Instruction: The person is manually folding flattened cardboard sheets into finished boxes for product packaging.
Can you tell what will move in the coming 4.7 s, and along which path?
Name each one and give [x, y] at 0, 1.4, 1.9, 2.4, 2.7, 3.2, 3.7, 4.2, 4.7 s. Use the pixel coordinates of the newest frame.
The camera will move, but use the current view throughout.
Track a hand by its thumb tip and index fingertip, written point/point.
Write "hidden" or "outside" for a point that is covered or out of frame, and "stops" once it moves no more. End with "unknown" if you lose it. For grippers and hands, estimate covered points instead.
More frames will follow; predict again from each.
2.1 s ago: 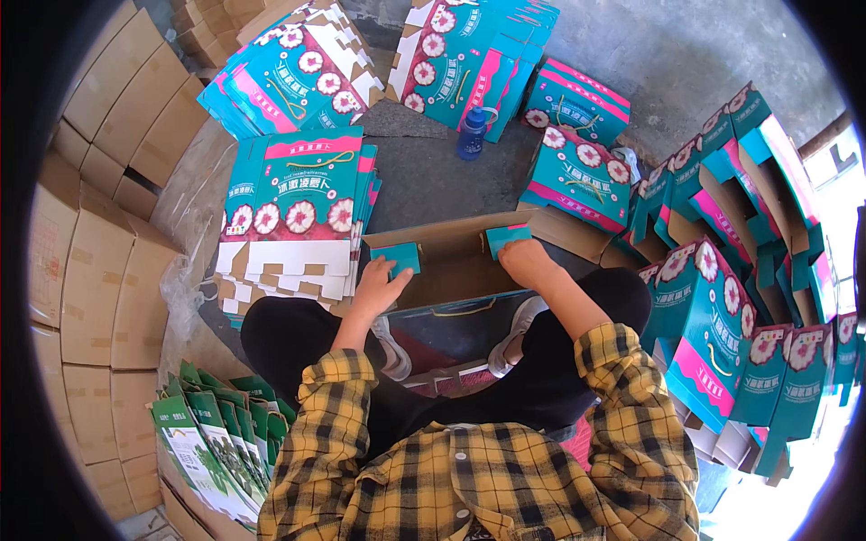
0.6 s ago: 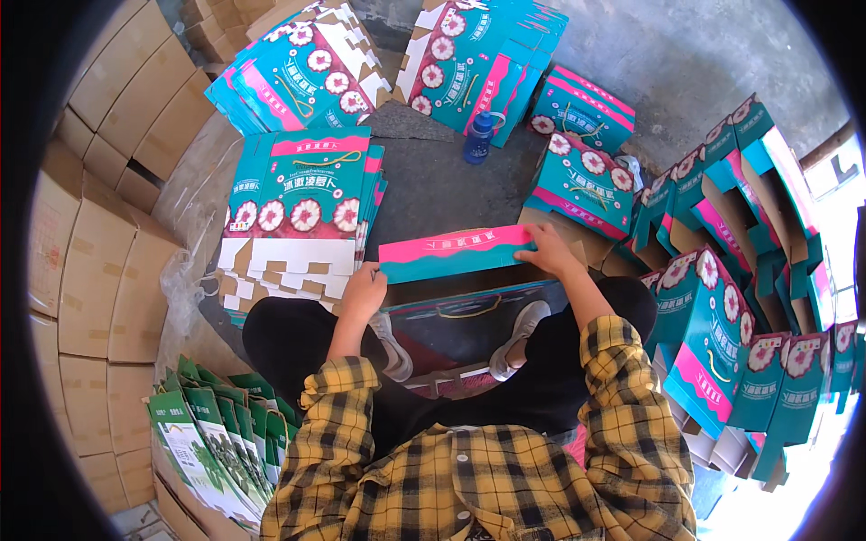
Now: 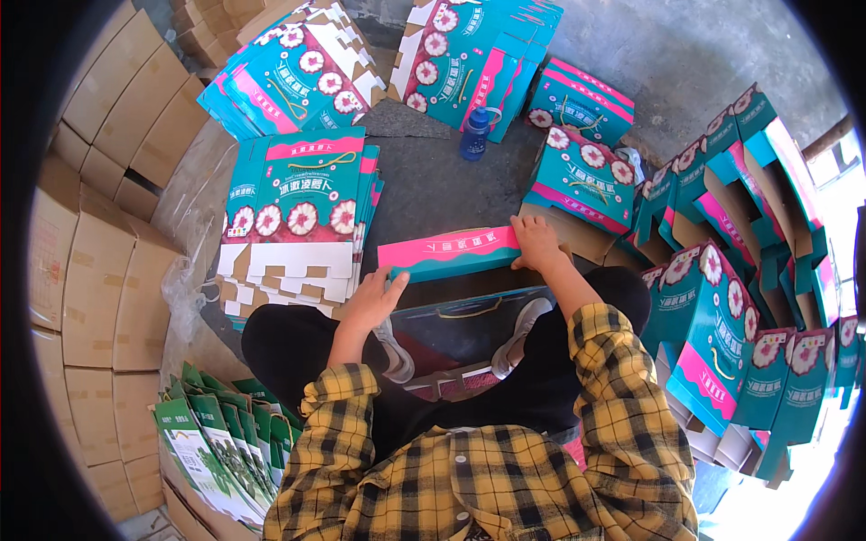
teal and pink cardboard gift box: [453, 269] [462, 268] [460, 269] [465, 266] [498, 235] [585, 174] [598, 180] [604, 174] [599, 172]
left hand: [400, 270]/[386, 267] [402, 290]/[376, 269] [402, 290]/[377, 272] [407, 288]/[381, 277] [428, 255]/[404, 243] [526, 181]/[516, 163] [551, 193]/[532, 179] [547, 197]/[526, 178] [492, 257]/[494, 240]
right hand: [513, 261]/[515, 220] [536, 233]/[546, 233] [523, 261]/[544, 242] [527, 263]/[546, 242] [573, 232]/[593, 212] [643, 228]/[652, 218] [633, 235]/[643, 234] [636, 234]/[641, 238] [625, 240]/[622, 241]

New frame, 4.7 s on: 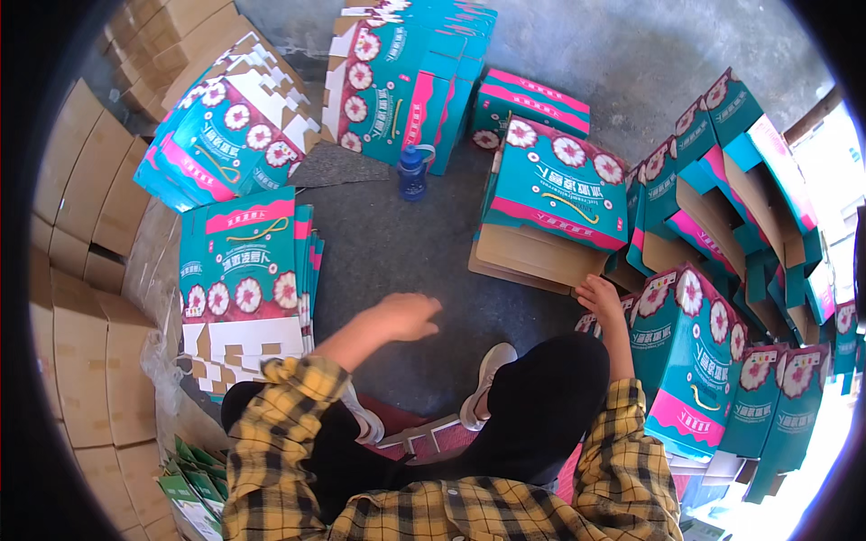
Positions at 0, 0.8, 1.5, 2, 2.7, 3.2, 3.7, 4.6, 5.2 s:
teal and pink cardboard gift box: [241, 277] [241, 277] [241, 277] [249, 281] [243, 269] [234, 273] [246, 266] [386, 359] [409, 362]
left hand: [432, 330]/[434, 307] [288, 372]/[286, 365] [276, 341]/[276, 336] [268, 341]/[251, 346] [258, 325]/[262, 327] [239, 310]/[242, 311] [223, 301]/[225, 300] [400, 367]/[408, 364] [435, 366]/[439, 366]
right hand: [588, 273]/[585, 271] [530, 312]/[532, 293] [554, 317]/[558, 300] [559, 322]/[564, 304] [549, 322]/[554, 304] [547, 322]/[550, 303] [543, 323]/[546, 302] [433, 370]/[427, 351] [460, 370]/[448, 348]

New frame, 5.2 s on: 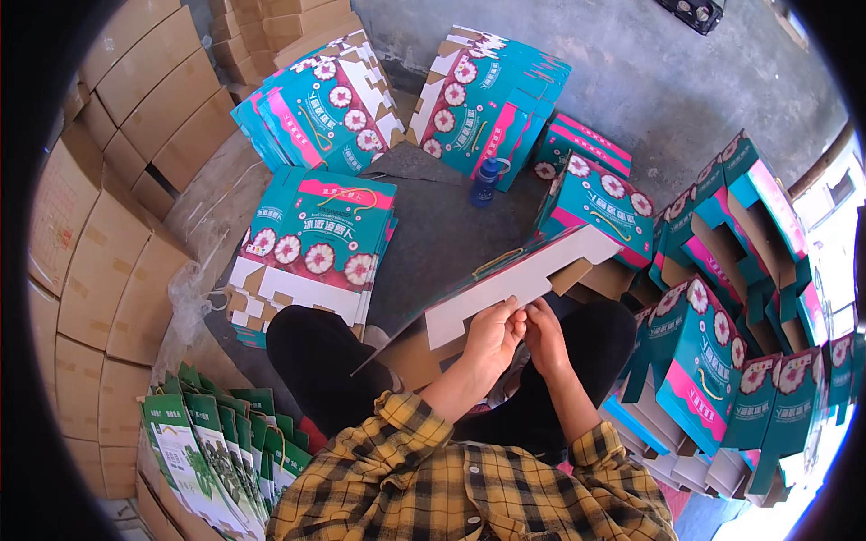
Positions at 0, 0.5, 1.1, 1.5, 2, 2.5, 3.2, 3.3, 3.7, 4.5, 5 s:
teal and pink cardboard gift box: [490, 291] [493, 292] [491, 293] [484, 294] [460, 281] [464, 299] [485, 268] [485, 266] [480, 277] stops
left hand: [512, 293]/[515, 293] [526, 334]/[518, 320] [463, 326]/[462, 308] [448, 329]/[452, 310] [424, 311]/[426, 294] [431, 310]/[429, 269] [439, 337]/[457, 298] [446, 340]/[460, 300] [459, 352]/[464, 304] [456, 346]/[458, 314] [454, 353]/[454, 334]
right hand: [528, 303]/[517, 291] [517, 306]/[504, 301] [487, 329]/[481, 323] [477, 328]/[468, 326] [499, 282]/[489, 287] [486, 296]/[486, 293] [518, 232]/[524, 242] [515, 231]/[521, 241] [508, 236]/[512, 244] stops

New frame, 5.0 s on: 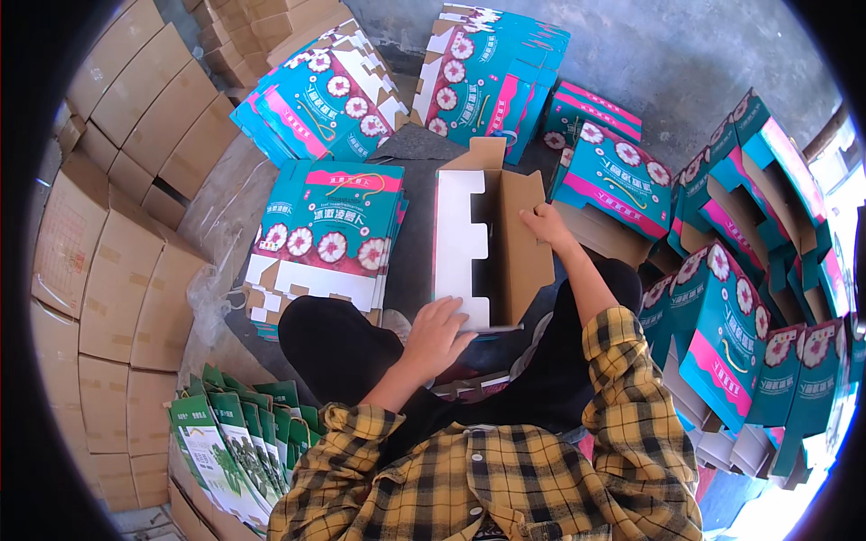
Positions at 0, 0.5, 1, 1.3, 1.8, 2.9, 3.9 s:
teal and pink cardboard gift box: [491, 248] [489, 247] [468, 252] [465, 260] [456, 255] [459, 258] [477, 216]
left hand: [469, 332]/[468, 312] [510, 336]/[499, 299] [451, 333]/[457, 308] [418, 323]/[433, 305] [428, 283]/[407, 256] [420, 280]/[395, 255] [369, 263]/[385, 254]
right hand: [519, 208]/[524, 213] [520, 210]/[522, 213] [569, 176]/[560, 179] [545, 200]/[533, 222] [515, 234]/[524, 203] [503, 245]/[506, 221] [581, 199]/[563, 201]

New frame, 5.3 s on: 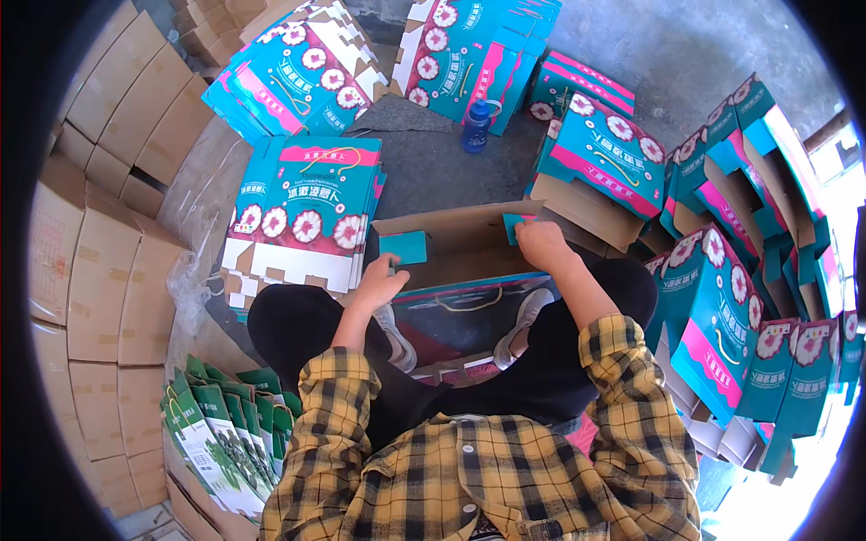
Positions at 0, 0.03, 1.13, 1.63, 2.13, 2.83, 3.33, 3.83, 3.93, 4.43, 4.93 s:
left hand: [405, 270]/[395, 259] [404, 271]/[394, 260] [402, 274]/[393, 262] [402, 274]/[392, 262] [384, 269]/[380, 262] [406, 281]/[380, 267] [406, 282]/[379, 267] [407, 282]/[381, 269] [407, 282]/[382, 267] [408, 278]/[387, 266] [392, 276]/[375, 272]
right hand: [518, 234]/[524, 232] [517, 234]/[523, 232] [521, 205]/[533, 205] [522, 214]/[534, 206] [520, 250]/[523, 211] [519, 250]/[516, 213] [543, 213]/[555, 212] [528, 262]/[546, 244] [527, 262]/[544, 248] [526, 260]/[541, 245] [534, 251]/[549, 233]

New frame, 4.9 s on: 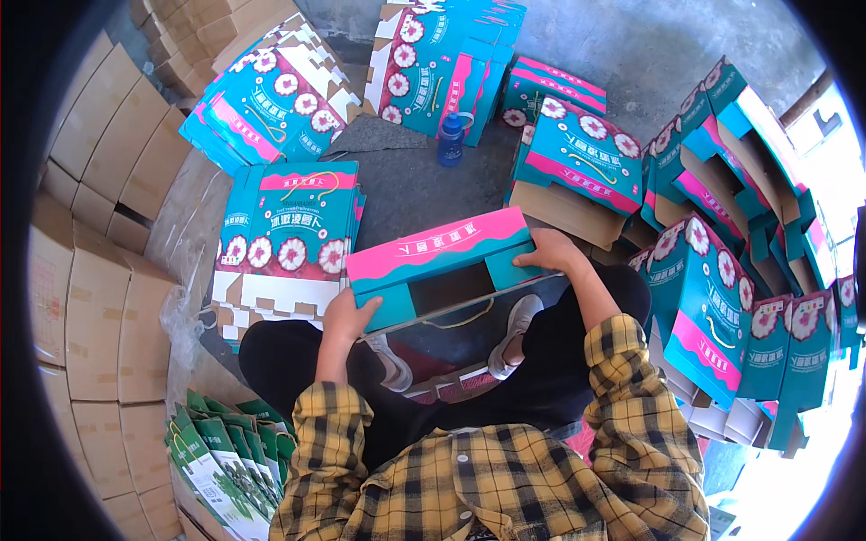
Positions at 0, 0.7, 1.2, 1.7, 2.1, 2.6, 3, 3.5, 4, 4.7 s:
teal and pink cardboard gift box: [447, 268] [568, 140] [595, 150] stops
teal and pink cardboard gift box: [287, 241] [287, 241] [287, 241] [287, 241] [287, 241] [287, 241] [285, 256] [287, 255] [260, 229] [383, 235]
left hand: [378, 298]/[361, 296] [495, 146]/[476, 108] [538, 162]/[526, 133] [544, 150]/[531, 126] [416, 179]/[418, 167] [316, 330]/[315, 329] [304, 312]/[306, 313] [291, 306]/[294, 313] [251, 246]/[255, 239] [417, 261]/[409, 270]
right hand: [516, 260]/[530, 240] [644, 187]/[667, 179] [640, 201]/[658, 202] [642, 193]/[663, 195] [657, 208]/[671, 207] [509, 238]/[499, 223] [501, 250]/[499, 233] [505, 253]/[505, 237] [506, 248]/[505, 233] [436, 299]/[435, 249]

